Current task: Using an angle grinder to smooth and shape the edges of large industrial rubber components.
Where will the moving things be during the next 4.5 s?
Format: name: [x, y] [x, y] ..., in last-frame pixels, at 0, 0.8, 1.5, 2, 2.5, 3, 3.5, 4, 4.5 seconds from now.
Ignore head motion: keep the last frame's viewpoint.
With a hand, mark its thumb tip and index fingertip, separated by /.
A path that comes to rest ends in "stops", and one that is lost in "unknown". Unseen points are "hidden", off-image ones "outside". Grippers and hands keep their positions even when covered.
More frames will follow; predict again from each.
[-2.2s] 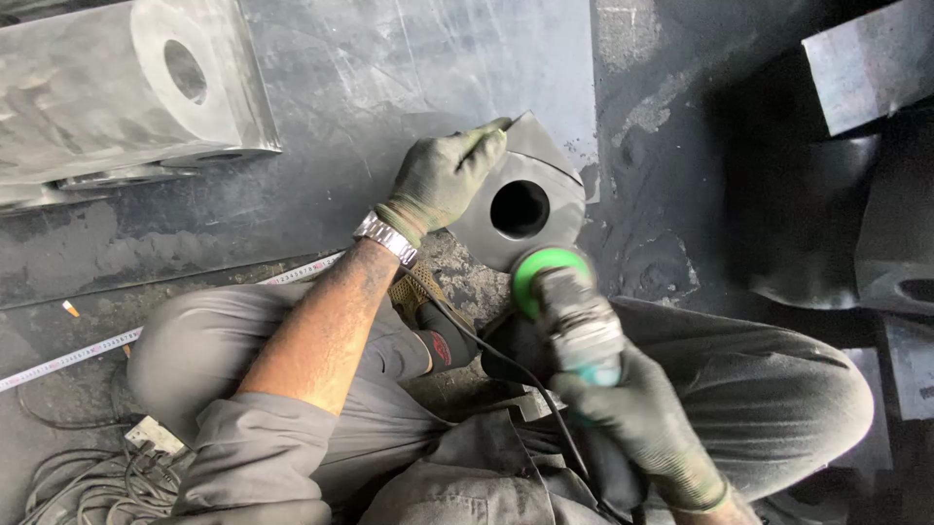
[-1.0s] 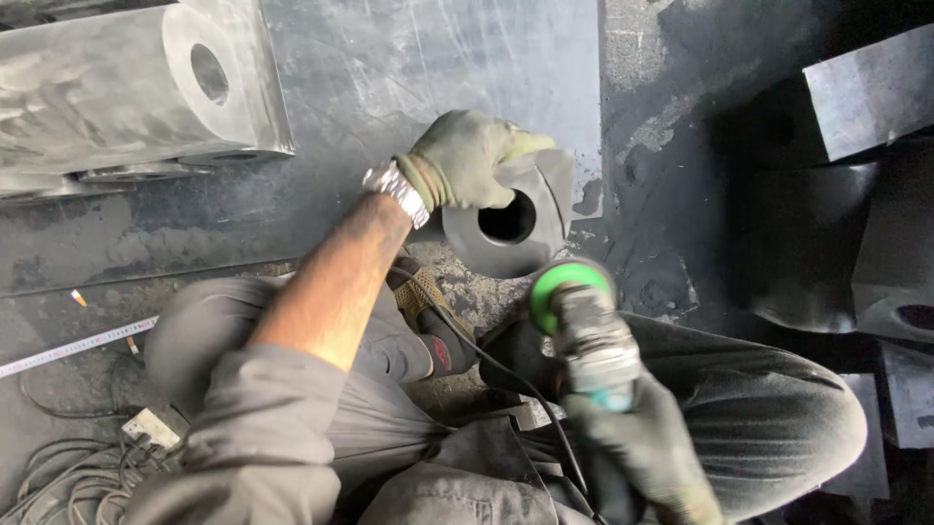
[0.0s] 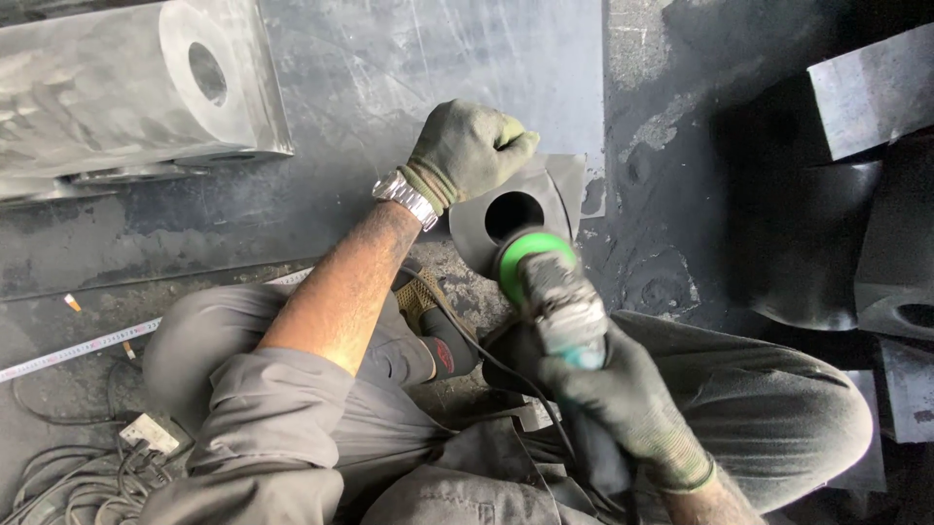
teal angle grinder with green disc: [568, 321] [571, 337] [582, 338] [644, 339] [622, 365] [588, 332] [590, 306] [604, 322] [572, 351]
left hand: [531, 138]/[491, 162] [533, 136]/[493, 155] [531, 134]/[489, 155] [480, 136]/[444, 122] [504, 205]/[540, 136] [524, 165]/[535, 154] stops
right hand: [552, 378]/[554, 329] [544, 388]/[557, 349] [559, 387]/[564, 350] [617, 389]/[623, 373] [597, 411]/[597, 387] [560, 380]/[571, 348] [565, 353]/[575, 330] [579, 361]/[590, 337] [549, 399]/[557, 354]

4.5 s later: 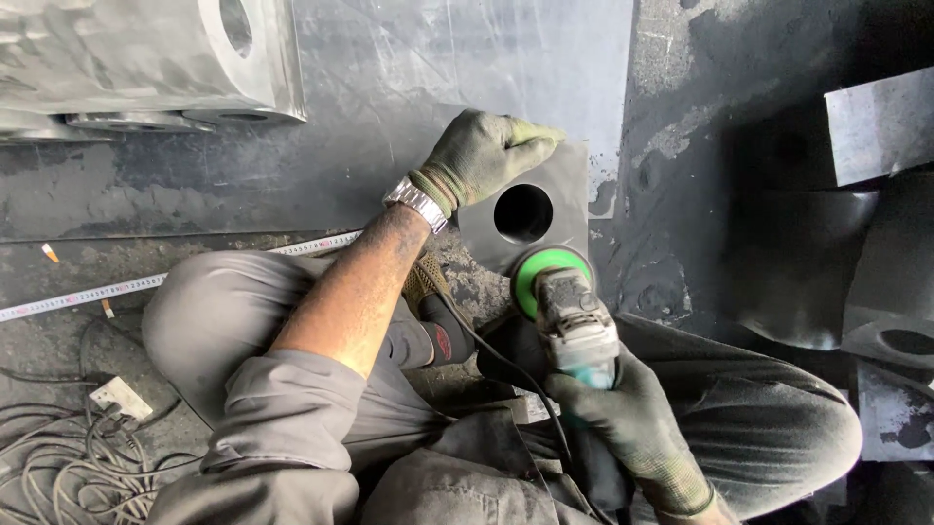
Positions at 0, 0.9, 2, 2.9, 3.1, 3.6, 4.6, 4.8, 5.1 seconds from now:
teal angle grinder with green disc: [579, 340] [557, 323] [595, 331] [682, 336] [666, 329] [614, 308] [611, 297] [585, 304] [617, 304]
left hand: [548, 149]/[554, 139] [550, 147]/[557, 141] [553, 146]/[559, 142] [546, 134]/[540, 143] [525, 211]/[503, 241] [600, 436]/[606, 403] [602, 430]/[604, 386] [591, 435]/[604, 393] [605, 441]/[608, 381]
right hand: [555, 386]/[563, 343] [536, 376]/[543, 334] [586, 386]/[587, 343] [678, 383]/[658, 360] [672, 389]/[646, 357] [604, 350]/[601, 314] [597, 343]/[603, 309] [576, 354]/[586, 316] [609, 354]/[613, 322]

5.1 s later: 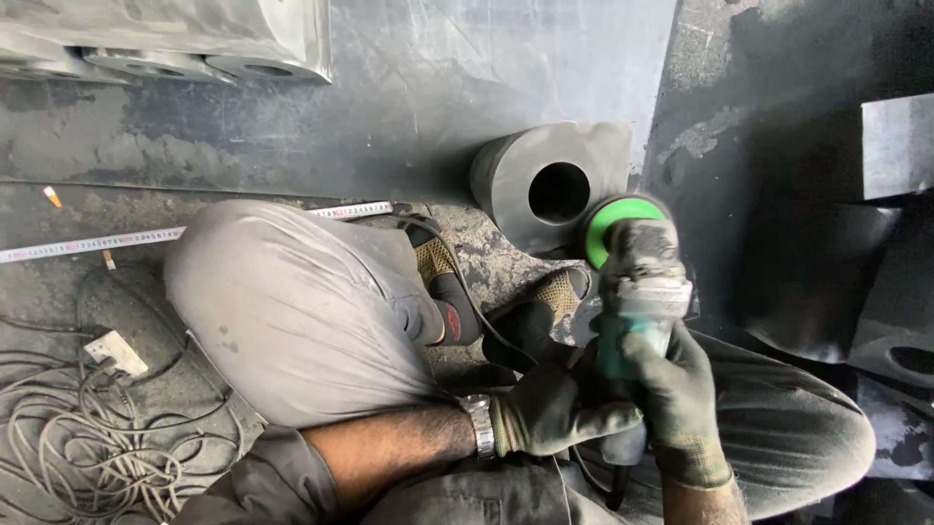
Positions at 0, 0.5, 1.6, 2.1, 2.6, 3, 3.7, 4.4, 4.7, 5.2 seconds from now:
teal angle grinder with green disc: [644, 295] [624, 294] [631, 297] [677, 363] [649, 332] [645, 308] [653, 319] [665, 349] [643, 307] [675, 359]
left hand: [629, 429]/[630, 371] [623, 423]/[629, 376] [623, 424]/[631, 400] [639, 492]/[646, 451] [631, 455]/[657, 411] [629, 431]/[645, 398] [629, 434]/[650, 400] [615, 436]/[641, 394] [620, 422]/[638, 402] [629, 476]/[650, 430]
right hand: [633, 343]/[634, 313] [609, 342]/[614, 303] [618, 346]/[620, 316] [653, 405]/[657, 378] [627, 369]/[632, 347] [621, 346]/[623, 324] [631, 351]/[635, 329] [642, 382]/[647, 356] [622, 343]/[622, 318] [653, 394]/[653, 372]

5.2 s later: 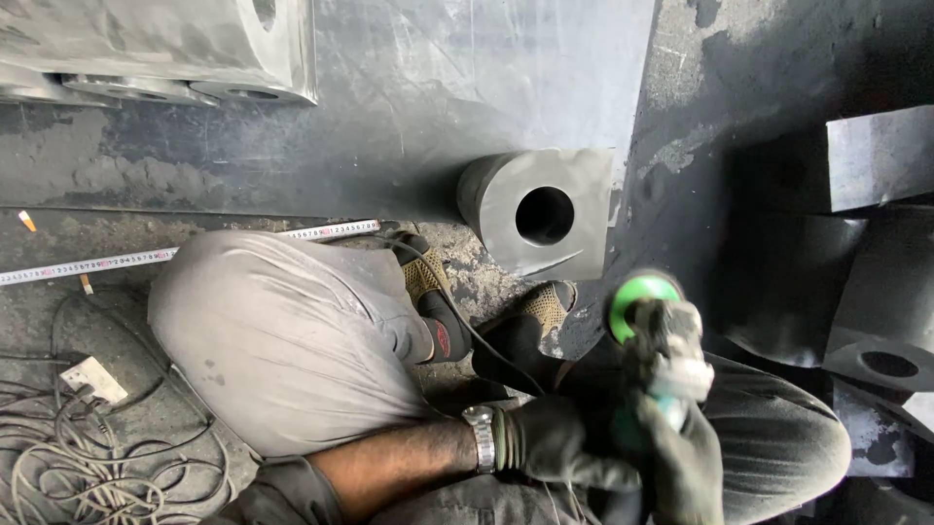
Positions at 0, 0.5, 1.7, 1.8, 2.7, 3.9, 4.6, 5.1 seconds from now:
teal angle grinder with green disc: [668, 373] [632, 347] [600, 332] [627, 334] [641, 352] [621, 330] [686, 361] [639, 345]
left hand: [626, 492]/[646, 444] [621, 474]/[643, 435] [615, 467]/[630, 427] [623, 469]/[647, 403] [641, 488]/[655, 460] [639, 468]/[656, 405] [680, 499]/[690, 458] [653, 479]/[660, 449]
right hand: [647, 407]/[646, 383] [617, 400]/[629, 356] [598, 394]/[609, 341] [623, 399]/[624, 348] [637, 412]/[638, 366] [641, 403]/[633, 343] [687, 423]/[686, 370] [640, 409]/[643, 350]

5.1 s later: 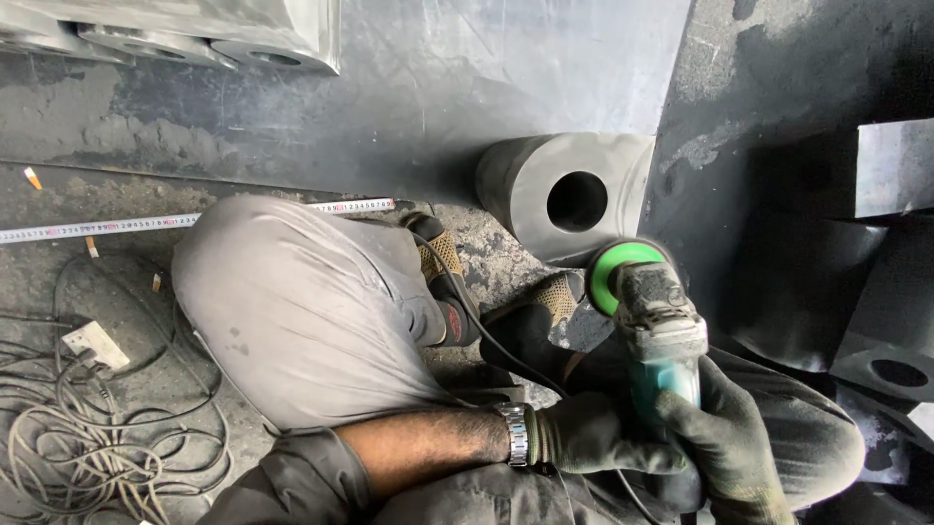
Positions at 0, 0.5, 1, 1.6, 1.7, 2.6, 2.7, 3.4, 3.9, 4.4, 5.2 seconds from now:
teal angle grinder with green disc: [661, 338] [651, 331] [645, 330] [666, 343] [644, 337] [757, 378] [763, 383] [717, 371] [708, 367] [688, 339] [675, 289]
D-shaped rubber block with round hole: [571, 198] [571, 198] [571, 198] [571, 198] [571, 198] [571, 198] [571, 198] [576, 191] [584, 204] [582, 200] [563, 217]
left hand: [673, 471]/[676, 442] [673, 467]/[683, 428] [676, 468]/[686, 395] [676, 480]/[678, 457] [667, 473]/[677, 447] [664, 409]/[624, 401] [644, 315]/[608, 311] [613, 154]/[608, 162] [582, 167]/[563, 128] [573, 182]/[513, 193] [611, 408]/[613, 413]
right hand: [661, 401]/[662, 344] [652, 396]/[654, 343] [647, 392]/[648, 343] [674, 409]/[668, 353] [649, 404]/[655, 348] [756, 431]/[738, 386] [761, 436]/[735, 393] [704, 426]/[692, 374] [688, 420]/[684, 375] [663, 397]/[670, 351] [654, 348]/[661, 305]

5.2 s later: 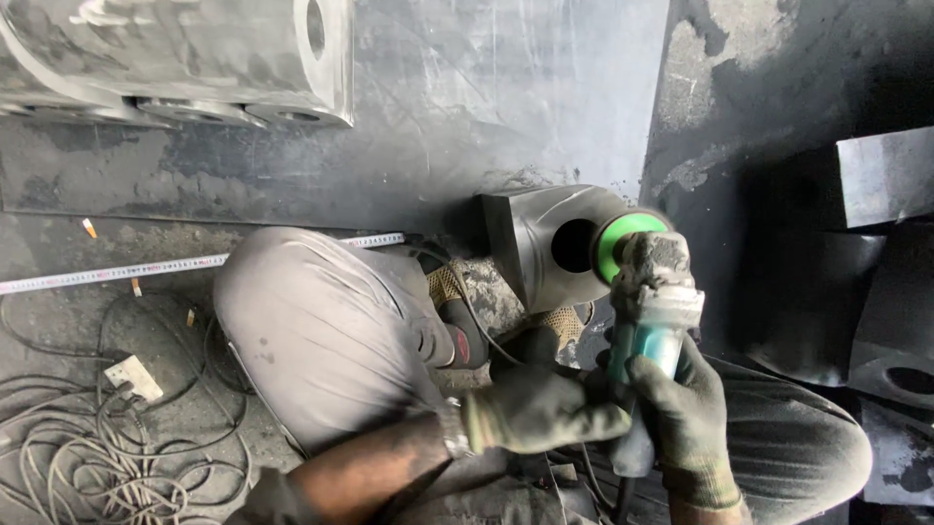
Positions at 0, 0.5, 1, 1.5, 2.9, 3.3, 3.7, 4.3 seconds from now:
teal angle grinder with green disc: [655, 306] [615, 287] [632, 289] [618, 282] [621, 286] [626, 282] [627, 307] [650, 302]
left hand: [602, 421]/[608, 429] [607, 419]/[614, 410] [604, 396]/[620, 389] [609, 410]/[623, 407] [610, 425]/[610, 420] [618, 414]/[612, 401] [608, 437]/[605, 439] [628, 439]/[612, 402]
right hand: [641, 362]/[647, 323] [601, 349]/[604, 313] [617, 344]/[618, 307] [610, 345]/[611, 307] [607, 347]/[608, 305] [609, 341]/[612, 301] [610, 374]/[617, 341] [639, 326]/[624, 319]

